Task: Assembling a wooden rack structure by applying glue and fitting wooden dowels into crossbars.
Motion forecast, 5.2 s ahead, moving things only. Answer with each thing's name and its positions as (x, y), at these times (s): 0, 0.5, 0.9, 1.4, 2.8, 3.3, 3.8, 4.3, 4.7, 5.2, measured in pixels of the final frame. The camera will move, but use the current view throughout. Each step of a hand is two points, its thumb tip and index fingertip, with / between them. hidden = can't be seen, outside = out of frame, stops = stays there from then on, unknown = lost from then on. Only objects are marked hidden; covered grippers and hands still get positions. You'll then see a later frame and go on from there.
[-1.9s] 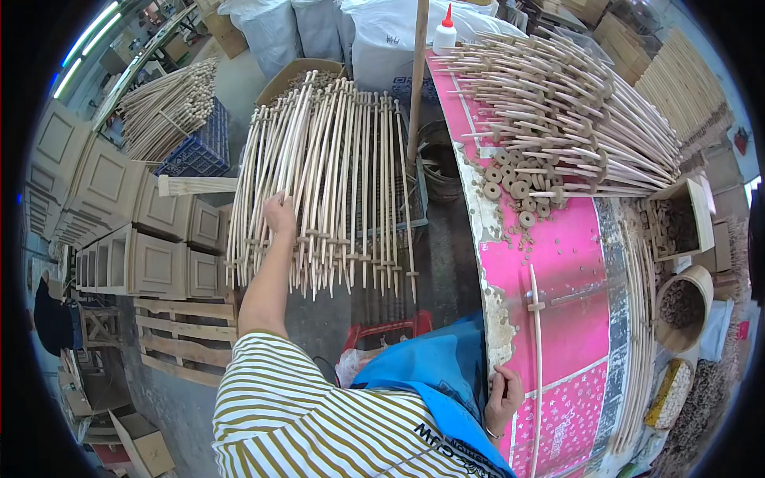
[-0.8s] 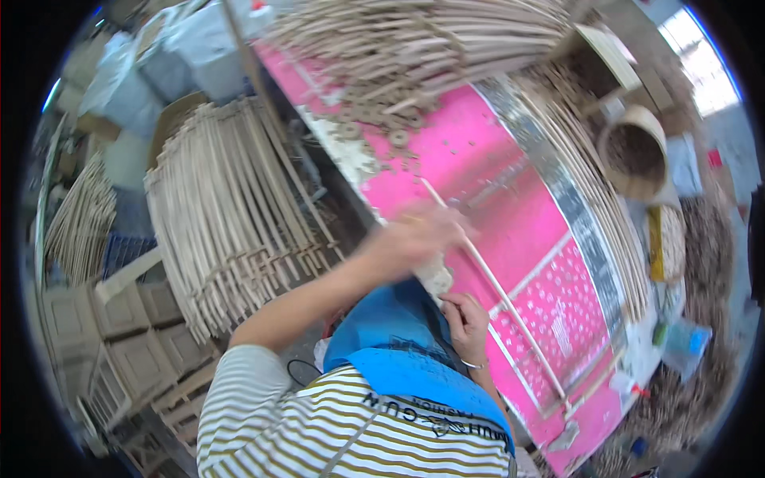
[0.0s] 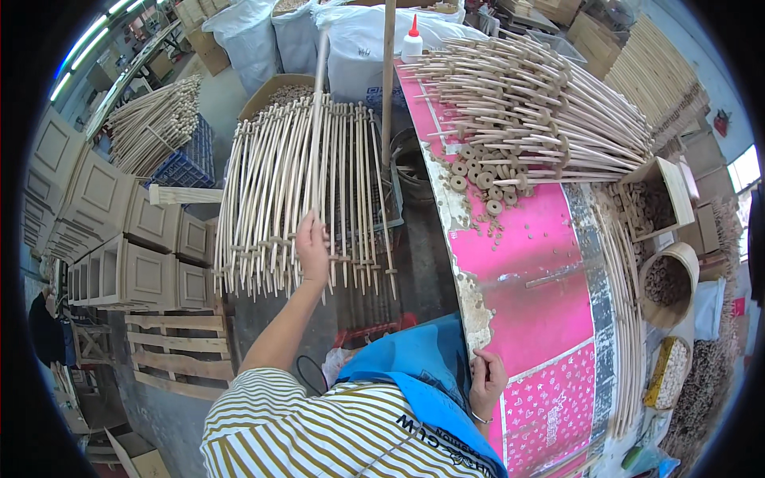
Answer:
wooden dowel with discs: (314, 161) (343, 184) (347, 184) hidden hidden hidden hidden hidden hidden hidden
small gray-white cloth: outside outside outside outside (602, 430) (523, 462) (556, 271) (549, 416) outside outside
bunch of ball-tipped wooden dowels: (625, 317) (625, 317) (625, 317) (625, 317) (625, 317) (625, 317) (625, 317) (625, 317) (625, 317) (620, 345)
left hand: (318, 221)/(317, 209) (340, 219)/(339, 213) (344, 217)/(347, 217) (330, 201)/(324, 190) (498, 338)/(511, 342) (501, 312)/(516, 311) (483, 253)/(494, 244) (578, 317)/(611, 306) (597, 338)/(639, 340) (610, 334)/(635, 344)
right hand: (478, 359)/(475, 353) (482, 364)/(479, 358) (480, 371)/(478, 364) (488, 382)/(489, 377) (591, 431)/(597, 430) (518, 471)/(526, 468) (557, 273)/(563, 268) (544, 428)/(557, 421) outside outside

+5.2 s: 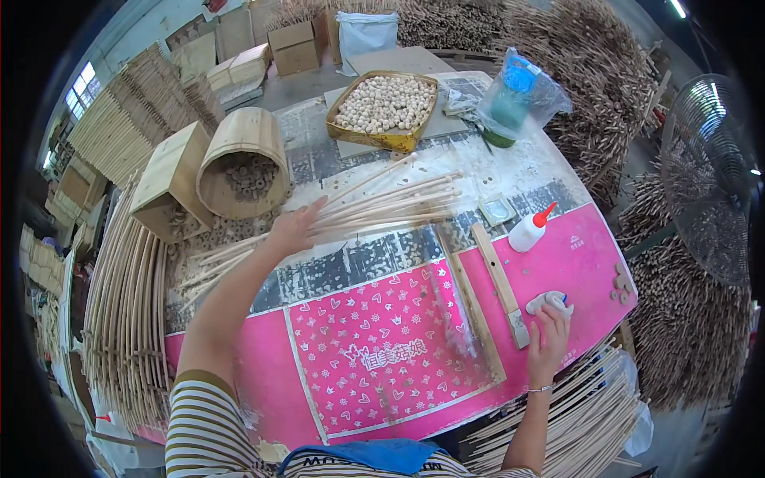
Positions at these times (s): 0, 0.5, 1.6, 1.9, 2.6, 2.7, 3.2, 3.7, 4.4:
bunch of ball-tipped wooden dowels: (323, 222) (303, 249) (344, 330) (348, 331) (362, 322) (375, 323) (370, 340) (362, 341) (361, 324)
left hand: (309, 241)/(324, 197) (292, 261)/(318, 228) (310, 311)/(331, 294) (323, 313)/(333, 287) (308, 339)/(323, 315) (309, 348)/(328, 321) (311, 331)/(330, 315) (290, 333)/(308, 320) (284, 296)/(301, 285)
right hand: (535, 325)/(539, 312) (526, 335)/(527, 324) (450, 338)/(446, 313) (448, 327)/(448, 310) (439, 329)/(437, 323) (445, 336)/(438, 335) (459, 358)/(446, 349) (470, 306)/(466, 298) (470, 271)/(466, 264)

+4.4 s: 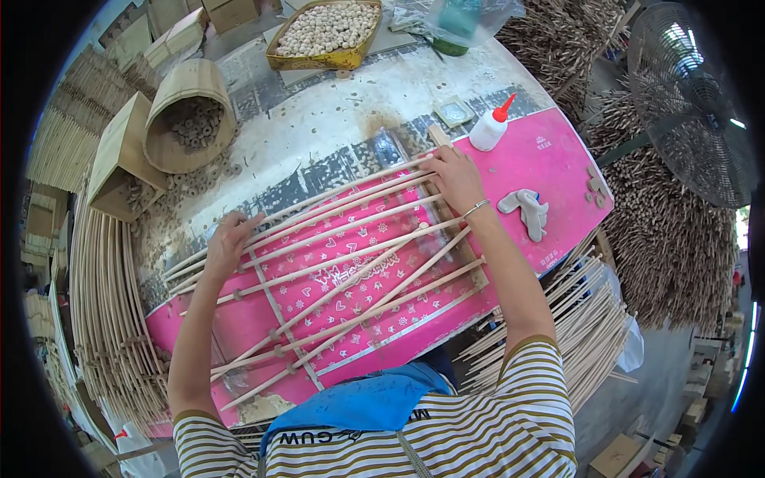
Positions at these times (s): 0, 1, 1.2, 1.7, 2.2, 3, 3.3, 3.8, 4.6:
bunch of ball-tipped wooden dowels: (329, 245) (319, 250) (318, 250) (325, 246) (327, 242) (319, 246) (319, 239) (320, 233) (318, 230)
ball-tipped wooden dowel with disc: (359, 318) (359, 318) (359, 318) (359, 318) (359, 318) (334, 316) (329, 319) (337, 278) (331, 276)
left hand: (247, 234)/(261, 218) (265, 268)/(267, 238) (294, 282)/(300, 251) (288, 270)/(303, 248) (303, 278)/(306, 249) (296, 338)/(311, 313) (292, 344)/(306, 322) (305, 296)/(314, 274) (262, 216)/(278, 203)
right hand: (434, 174)/(428, 167) (408, 206)/(406, 196) (427, 235)/(423, 224) (409, 224)/(404, 214) (456, 197)/(454, 189) (442, 232)/(444, 225) (446, 208)/(446, 200) (460, 235)/(459, 226) (444, 175)/(439, 162)

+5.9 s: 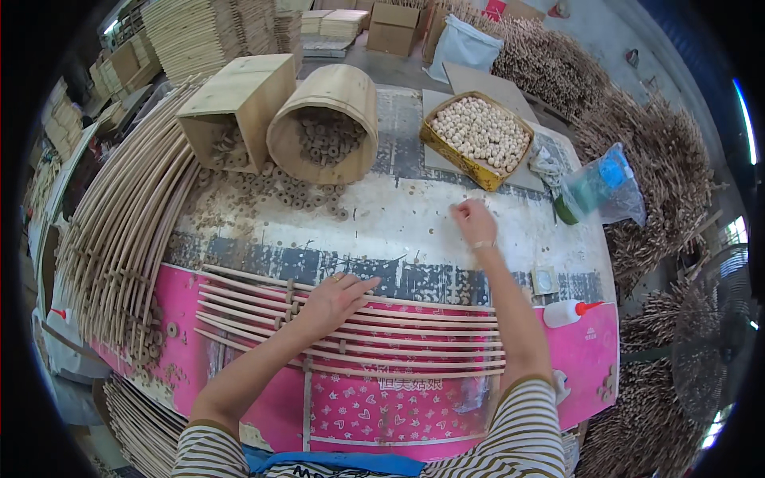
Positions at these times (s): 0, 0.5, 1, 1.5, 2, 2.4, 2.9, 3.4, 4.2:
small gray-white cloth: (561, 386) (561, 386) (561, 386) (549, 373) (574, 382) stops
white glue bottle with red nozzle: (564, 313) (564, 313) (564, 313) (564, 313) (564, 313) (564, 313) (562, 307) (549, 313) (536, 332)
flat wooden-handled brush: (545, 369) (545, 369) (545, 369) (545, 369) (545, 369) (540, 350) (526, 350) stops
bunch of ball-tipped wooden dowels: (356, 329) (366, 299) (366, 299) (366, 299) (375, 311) (383, 313) (394, 320) (391, 331) (391, 331)
left hand: (359, 303)/(374, 279) (298, 347)/(300, 318) (184, 344)/(184, 316) (261, 331)/(254, 301) (421, 308)/(428, 303) (425, 307)/(431, 302) (422, 301)/(436, 282) (426, 314)/(432, 282) unknown
right hand: (452, 214)/(456, 214) (384, 342)/(384, 331) (513, 380)/(515, 373) (551, 380)/(561, 369) (536, 340)/(539, 327) (515, 326)/(516, 318) (543, 316)/(566, 308) (535, 330)/(554, 307) (535, 341)/(547, 327)

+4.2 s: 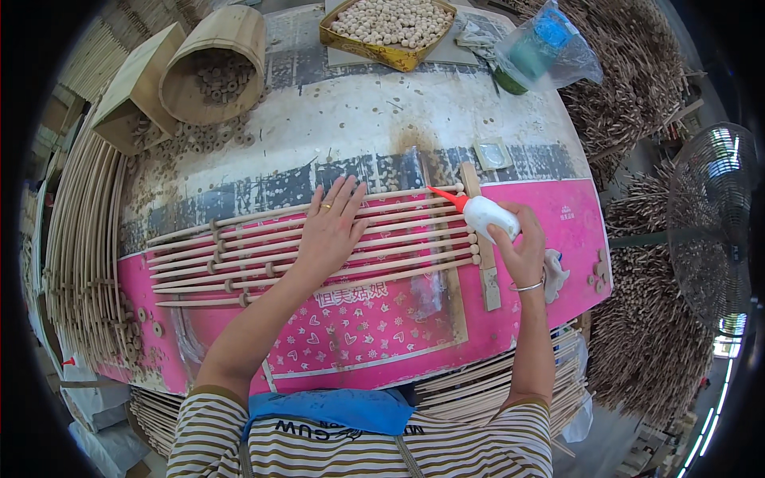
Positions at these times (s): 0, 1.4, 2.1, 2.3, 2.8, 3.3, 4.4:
white glue bottle with red nozzle: (485, 215) (480, 217) (481, 230) (481, 233) (481, 242) (482, 254) (484, 274)
right hand: (493, 227)/(504, 209) (489, 227)/(497, 209) (489, 240)/(499, 222) (489, 243)/(498, 226) (490, 253)/(499, 236) (491, 264)/(502, 247) (490, 284)/(502, 268)

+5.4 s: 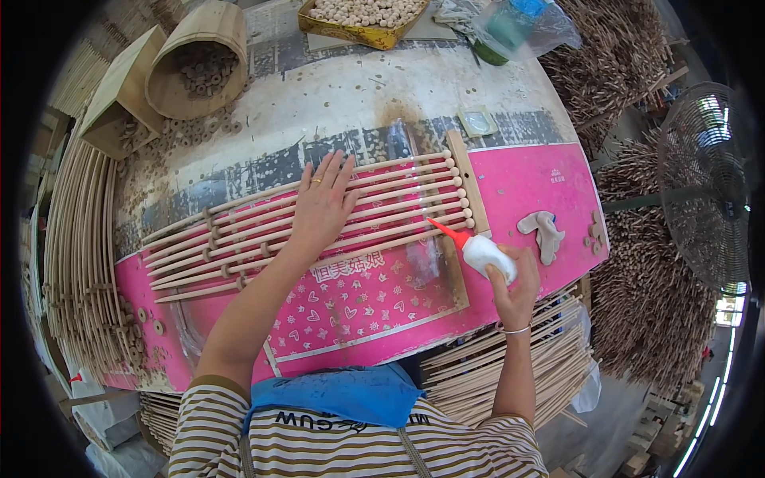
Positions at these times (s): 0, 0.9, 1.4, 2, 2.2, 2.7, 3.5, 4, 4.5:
white glue bottle with red nozzle: (484, 256) (485, 273) (512, 244) (509, 166) (520, 167) stops
ball-tipped wooden dowel with disc: (320, 262) (320, 262) (320, 262) (320, 262) (320, 262) (298, 263) (330, 281) (323, 290) (334, 293)
right hand: (491, 266)/(502, 250) (490, 284)/(503, 268) (514, 251)/(530, 235) (512, 172)/(538, 163) (510, 199)/(523, 185) (381, 288)/(377, 277) (313, 297)/(308, 279) (409, 256)/(406, 242) (424, 269)/(423, 256)

